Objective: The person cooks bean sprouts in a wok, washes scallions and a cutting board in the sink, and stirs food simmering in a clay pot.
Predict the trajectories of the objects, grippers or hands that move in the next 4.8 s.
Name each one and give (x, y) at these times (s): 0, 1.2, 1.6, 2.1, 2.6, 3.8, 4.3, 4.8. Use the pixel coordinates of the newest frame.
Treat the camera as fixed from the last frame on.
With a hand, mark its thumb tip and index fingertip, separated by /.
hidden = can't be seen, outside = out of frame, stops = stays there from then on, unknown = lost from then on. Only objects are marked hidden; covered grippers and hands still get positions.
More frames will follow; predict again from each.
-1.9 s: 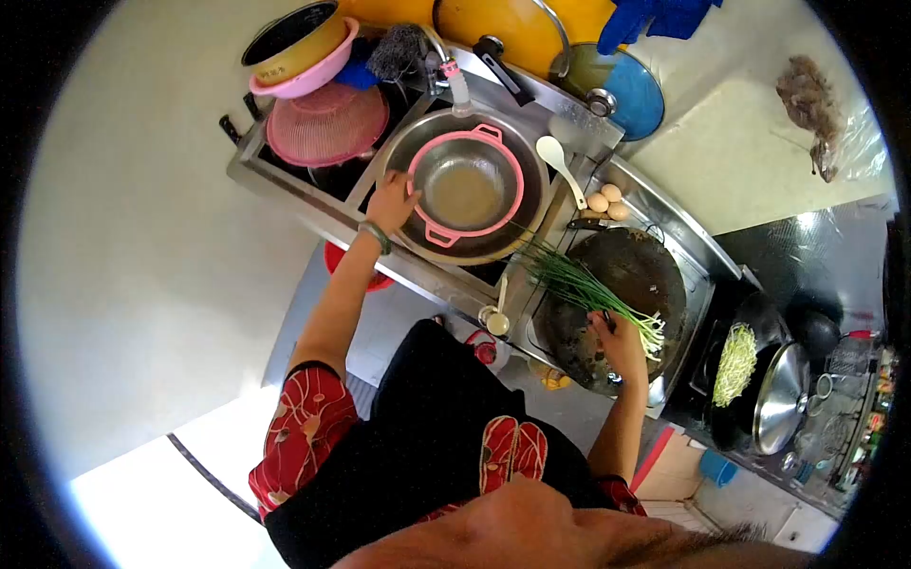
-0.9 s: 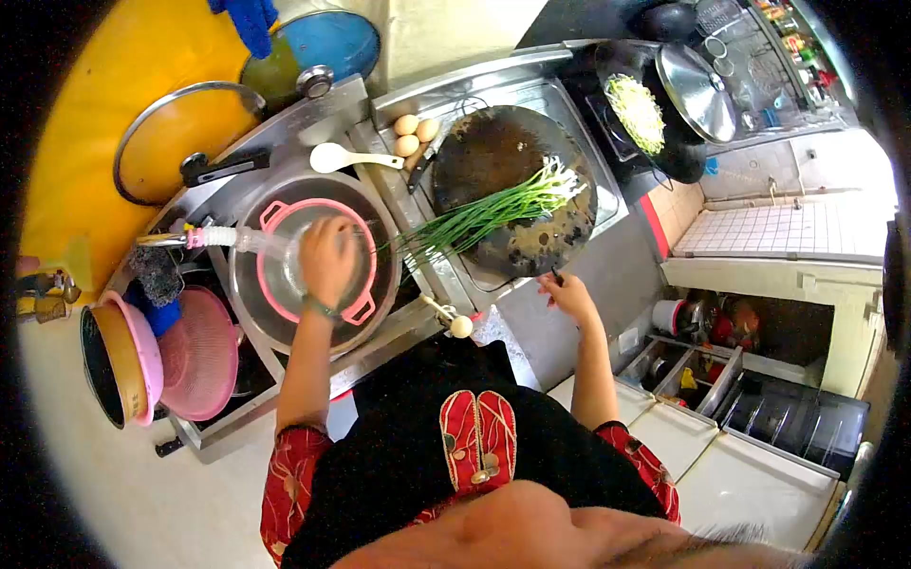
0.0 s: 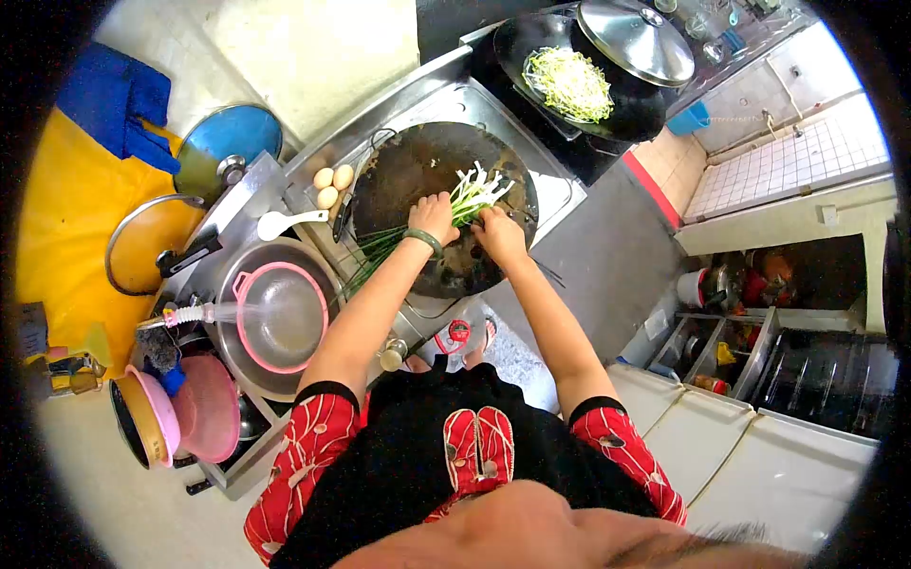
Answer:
bunch of scallions: (434, 222) (283, 321) (287, 329) (301, 324) (287, 335) stops
black chopsticks: (544, 269) (535, 243) (511, 255) (515, 258) (548, 300) (574, 324) (590, 318) (587, 305)
left hand: (452, 228)/(442, 202) (287, 330)/(283, 322) (283, 314)/(283, 314) (279, 304)/(277, 307) (285, 275)/(293, 275) (431, 168)/(433, 157) (435, 159)/(432, 156) (288, 294)/(280, 297)
right hand: (477, 228)/(484, 220) (517, 247)/(524, 249) (494, 260)/(500, 262) (500, 264)/(505, 264) (528, 252)/(531, 262) (559, 277)/(556, 286) (574, 295)/(574, 302) (568, 298)/(571, 304)

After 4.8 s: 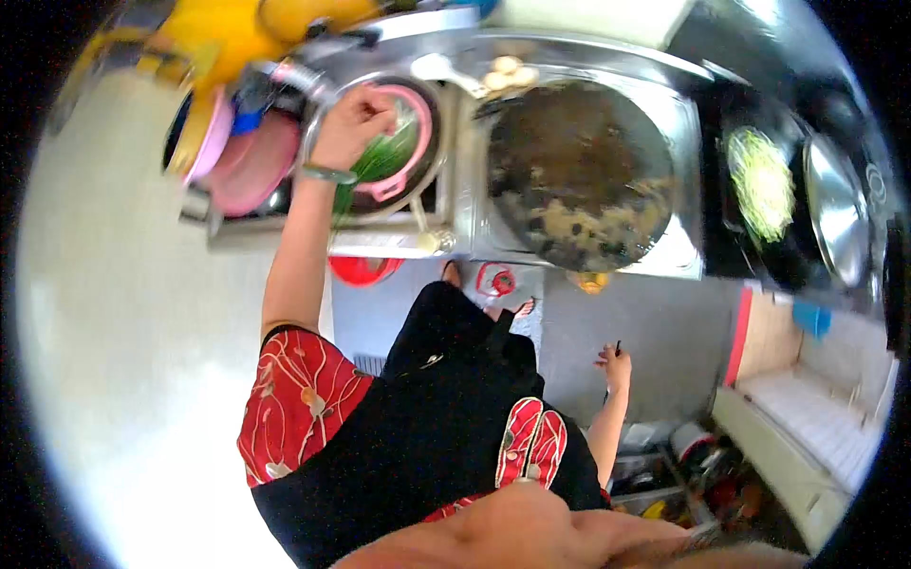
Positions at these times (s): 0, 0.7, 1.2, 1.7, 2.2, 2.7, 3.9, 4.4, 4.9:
round dark cutting board: (581, 175) (581, 175) (581, 175) (577, 174) (575, 180) (574, 175) (371, 135) (379, 143) (386, 138)
black chopsticks: (615, 363) (592, 385) (651, 328) (621, 79) (590, 65) (606, 49) (470, 131) (472, 187) (456, 161)
left hand: (391, 114)/(383, 111) (290, 260)/(289, 260) (436, 326)/(437, 315) (547, 273)/(557, 273) (567, 264)/(572, 262) (511, 244)/(530, 245) (300, 120)/(298, 132) (317, 119)/(308, 121) (324, 123)/(325, 125)
right hand: (607, 342)/(604, 349) (576, 365)/(575, 371) (658, 269)/(652, 275) (615, 84)/(630, 89) (576, 65)/(595, 76) (596, 55)/(619, 63) (458, 105)/(456, 125) (463, 131)/(461, 147) (456, 104)/(453, 119)

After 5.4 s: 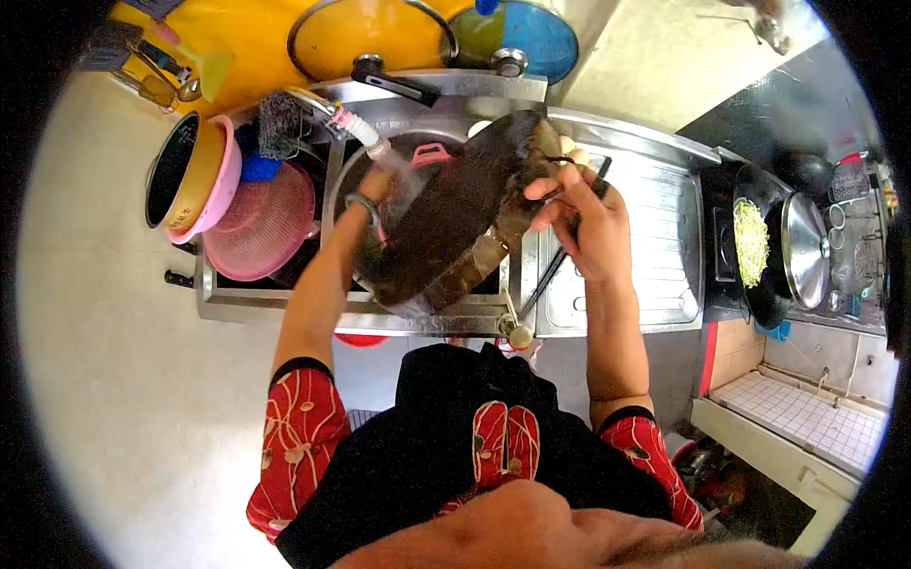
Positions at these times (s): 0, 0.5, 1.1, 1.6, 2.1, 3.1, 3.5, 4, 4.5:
bunch of scallions: (423, 242) (423, 242) (423, 242) (423, 242) (423, 242) (418, 210) (405, 221) (600, 234) (611, 248)
round dark cutting board: (458, 213) (466, 208) (630, 245) (632, 279) (629, 279) (629, 269) stops
black chopsticks: (564, 245) (604, 254) (736, 359) (689, 386) (680, 378) (673, 345) (663, 371) (666, 394) (656, 400)
left hand: (395, 171)/(393, 165) (409, 188)/(415, 184) (548, 154)/(535, 155) (598, 195)/(580, 193) (607, 219)/(590, 212) (422, 216)/(410, 206) (425, 225)/(420, 227) (637, 242)/(638, 237) (456, 198)/(452, 192)
right hand: (574, 166)/(546, 187) (610, 178)/(582, 186) (766, 316)/(755, 318) (702, 350)/(693, 352) (690, 339)/(683, 346) (667, 331)/(659, 333) (664, 339)/(652, 339) (669, 365)/(659, 364) (659, 370)/(649, 371)

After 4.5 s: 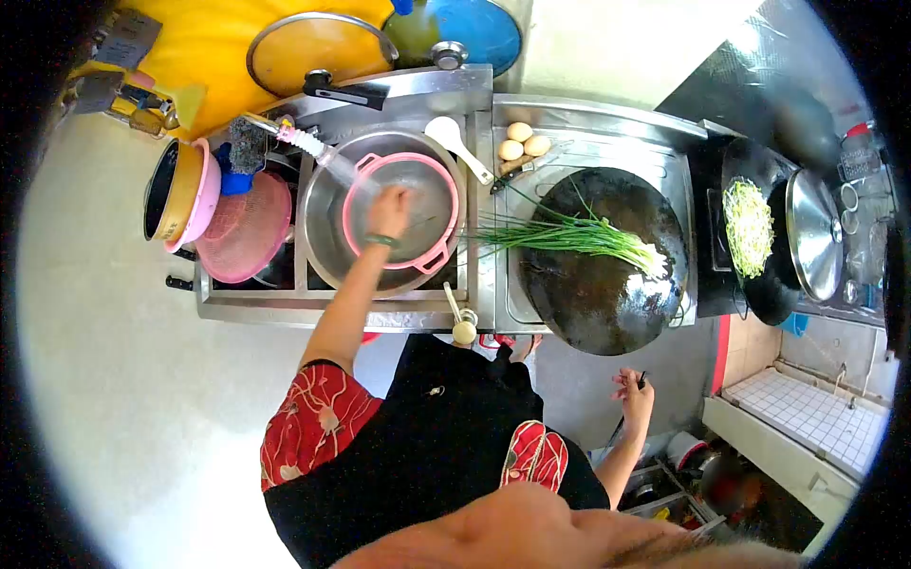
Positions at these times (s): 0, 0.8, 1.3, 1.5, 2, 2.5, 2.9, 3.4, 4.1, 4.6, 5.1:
pink-rimmed metal colander: (400, 211) (400, 211) (400, 211) (400, 211) (400, 211) (404, 212) (365, 204) (336, 226) (348, 227) (368, 226) (368, 226)
white rice paddle: (454, 144) (454, 144) (454, 144) (454, 144) (454, 144) (454, 144) (443, 136) (404, 137) (321, 145) (307, 208) (352, 212)
black chopsticks: (629, 404) (612, 370) (615, 386) (615, 367) (605, 357) (503, 301) (531, 184) (484, 173) (375, 156) (360, 172) (403, 165)
left hand: (406, 195)/(404, 190) (435, 168)/(442, 154) (374, 190)/(364, 178) (336, 200)/(327, 195) (300, 121)/(307, 123) (349, 215)/(341, 208) (326, 216)/(317, 209) (289, 270)/(277, 268) (281, 221)/(269, 219) (290, 204)/(294, 199) (335, 214)/(336, 211)
right hand: (633, 371)/(623, 371) (607, 332)/(600, 334) (612, 350)/(605, 353) (607, 330)/(598, 332) (590, 323)/(585, 327) (482, 260)/(488, 263) (465, 160)/(479, 157) (390, 221)/(397, 214) (344, 166)/(377, 158) (336, 184)/(357, 171) (388, 176)/(400, 171)

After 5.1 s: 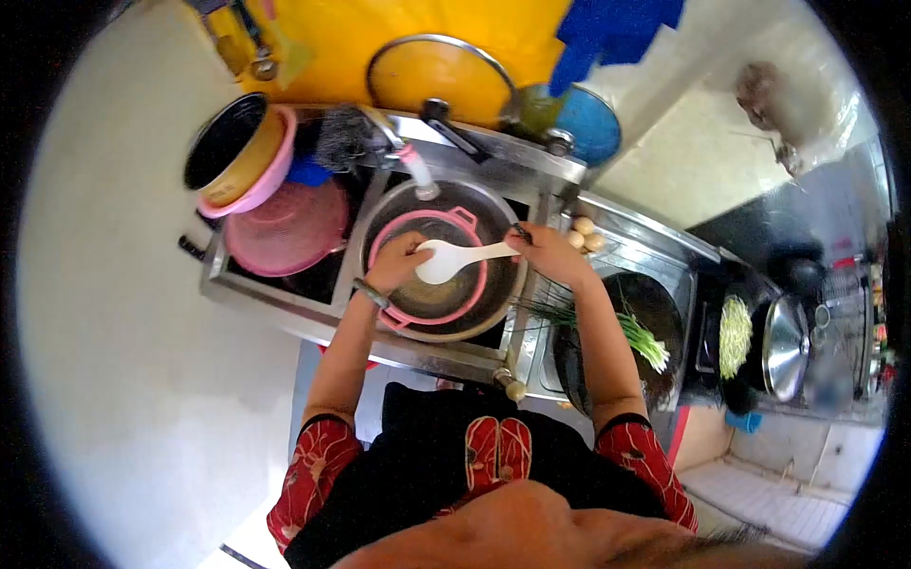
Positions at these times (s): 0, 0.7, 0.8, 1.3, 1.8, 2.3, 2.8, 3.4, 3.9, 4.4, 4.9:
white rice paddle: (455, 259) (461, 226) (426, 171) (348, 117) (390, 230) (362, 229) (338, 182) (191, 19) hidden hidden hidden
black chopsticks: (524, 236) (578, 244) (578, 249) (570, 250) (636, 287) (656, 308) (650, 333) (653, 343) (645, 341) (639, 347) (657, 336)
left hand: (432, 253)/(431, 250) (431, 226)/(428, 223) (386, 192)/(386, 194) (333, 156)/(332, 145) (385, 251)/(389, 248) (365, 244)/(371, 241) (340, 211)/(337, 195) (159, 74)/(153, 63) unknown
right hand: (511, 241)/(514, 238) (539, 214)/(537, 211) (541, 208)/(536, 204) (580, 202)/(555, 226) (670, 299)/(654, 297) (687, 328)/(672, 323) (678, 343)/(661, 338) (680, 349)/(664, 343) (669, 358)/(656, 352) (666, 358)/(650, 353) (691, 369)/(680, 359)

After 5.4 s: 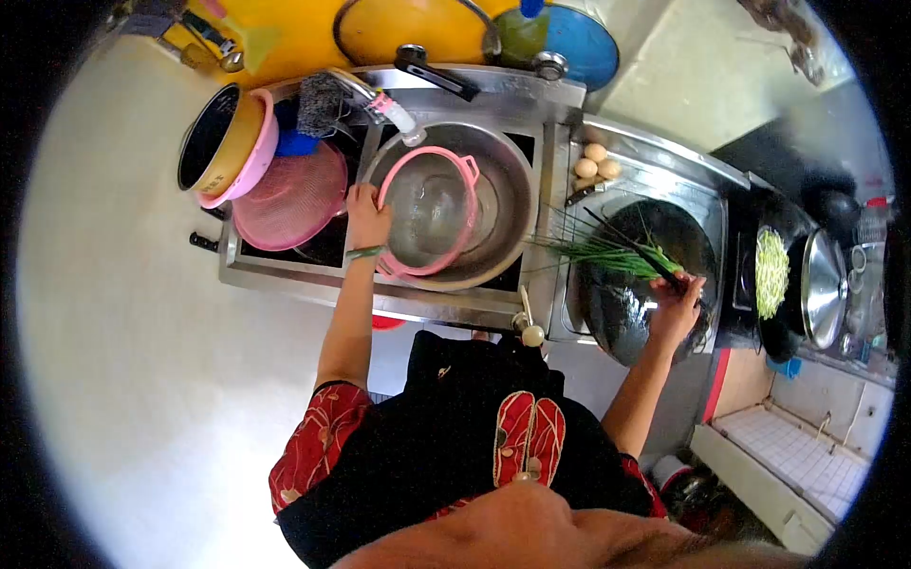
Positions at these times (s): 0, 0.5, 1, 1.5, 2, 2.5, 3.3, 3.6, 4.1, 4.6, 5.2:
pink-rimmed metal colander: (424, 211) (474, 185) (514, 152) (579, 180) (579, 191) (585, 202) (485, 201) (455, 221) (452, 200) stops
large steel basin: (450, 205) (450, 205) (447, 207) (429, 211) (384, 195) (366, 222) (374, 232) (437, 222) (448, 204) (462, 208) (462, 208)
black chopsticks: (638, 249) (577, 211) (582, 161) (657, 197) (665, 214) (664, 235) (564, 182) (568, 183) (575, 184) (810, 358) (798, 288)
left hand: (381, 206)/(377, 193) (436, 211)/(433, 207) (386, 246)/(371, 237) (356, 237)/(353, 223) (332, 210)/(324, 190) (304, 214)/(292, 185) (315, 278)/(308, 268) (378, 276)/(368, 264) (394, 255)/(383, 242) (392, 274)/(373, 262) (484, 394)/(475, 384)
right hand: (703, 282)/(681, 275) (555, 212)/(561, 186) (583, 180)/(585, 145) (651, 215)/(663, 183) (655, 233)/(671, 203) (659, 254)/(676, 221) (565, 210)/(565, 171) (477, 193)/(501, 190) (561, 185)/(564, 204) (826, 359)/(815, 361) (803, 284)/(801, 283)

